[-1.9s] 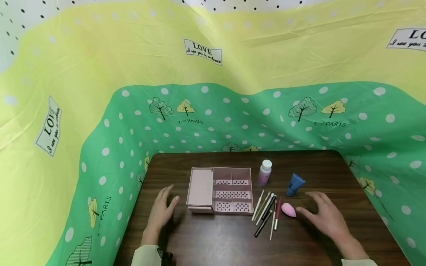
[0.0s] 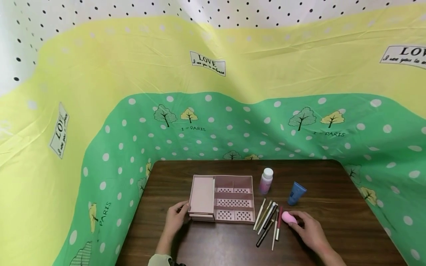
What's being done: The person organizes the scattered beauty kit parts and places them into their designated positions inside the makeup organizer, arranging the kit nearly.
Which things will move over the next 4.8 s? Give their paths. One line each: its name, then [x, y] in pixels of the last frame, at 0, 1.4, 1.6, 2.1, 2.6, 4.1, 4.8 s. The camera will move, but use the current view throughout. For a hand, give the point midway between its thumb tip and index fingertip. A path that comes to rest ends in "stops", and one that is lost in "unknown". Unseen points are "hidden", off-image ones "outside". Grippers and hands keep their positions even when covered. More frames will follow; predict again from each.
pink makeup sponge: [289, 218] [272, 206] [267, 206] [255, 208] [245, 208] [228, 214] [226, 215]
right hand: [297, 220] [281, 208] [276, 207] [263, 210] [253, 210] [236, 215] [236, 215]

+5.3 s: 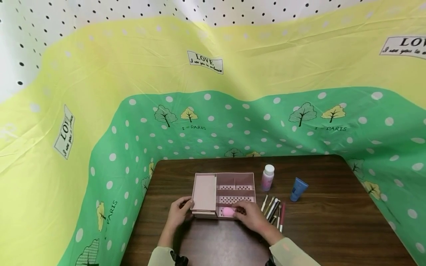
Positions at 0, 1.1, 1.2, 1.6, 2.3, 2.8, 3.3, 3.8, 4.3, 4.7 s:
blue cosmetic tube: [299, 189] [299, 189] [299, 189] [299, 189] [299, 189] [299, 189] [298, 189] [299, 189] [298, 188] [292, 184]
right hand: [240, 211] [263, 204] [266, 205] [279, 206] [298, 207] [307, 204] [307, 197] [308, 194] [307, 192] [301, 187]

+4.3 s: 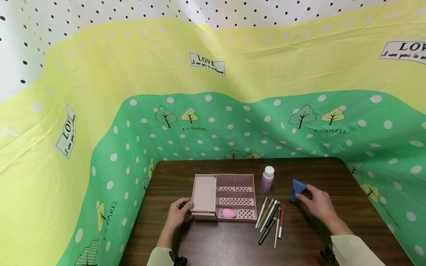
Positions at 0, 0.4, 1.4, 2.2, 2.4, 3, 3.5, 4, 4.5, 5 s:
blue cosmetic tube: [298, 190] [292, 185] [272, 176] [253, 171] [250, 170] [239, 173] [232, 177] [229, 181] stops
right hand: [307, 194] [301, 189] [281, 180] [262, 174] [258, 174] [246, 176] [240, 181] [237, 185] stops

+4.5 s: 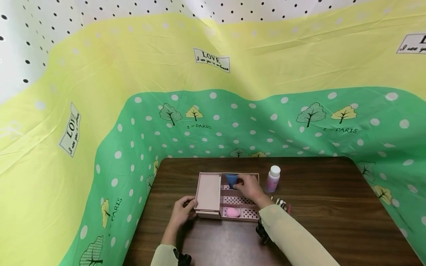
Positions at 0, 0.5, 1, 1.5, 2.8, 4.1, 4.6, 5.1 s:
right hand: [241, 185] [242, 183] [247, 182] [255, 180] [287, 185] [282, 176] [284, 176] [286, 172]

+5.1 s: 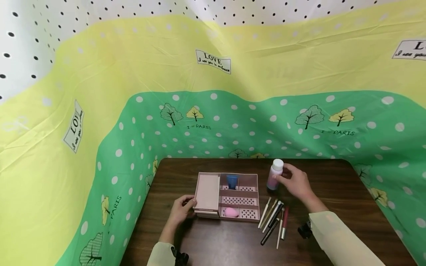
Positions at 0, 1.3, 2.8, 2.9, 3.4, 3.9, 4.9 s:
pink bottle with white cap: [275, 174] [257, 170] [247, 179] stops
right hand: [284, 172] [266, 169] [254, 178] [253, 179] [253, 181] [255, 179] [266, 180]

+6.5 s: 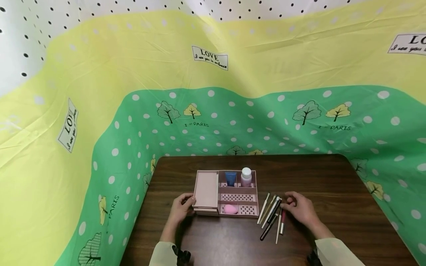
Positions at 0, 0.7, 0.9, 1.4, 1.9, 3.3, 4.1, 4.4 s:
red makeup pencil with silver cap: [283, 219] [283, 218] [284, 219] [287, 218] [287, 215] [263, 196] [250, 192] [245, 194]
right hand: [291, 201] [290, 211] [290, 211] [292, 212] [294, 210] [268, 196] [254, 194] [251, 194]

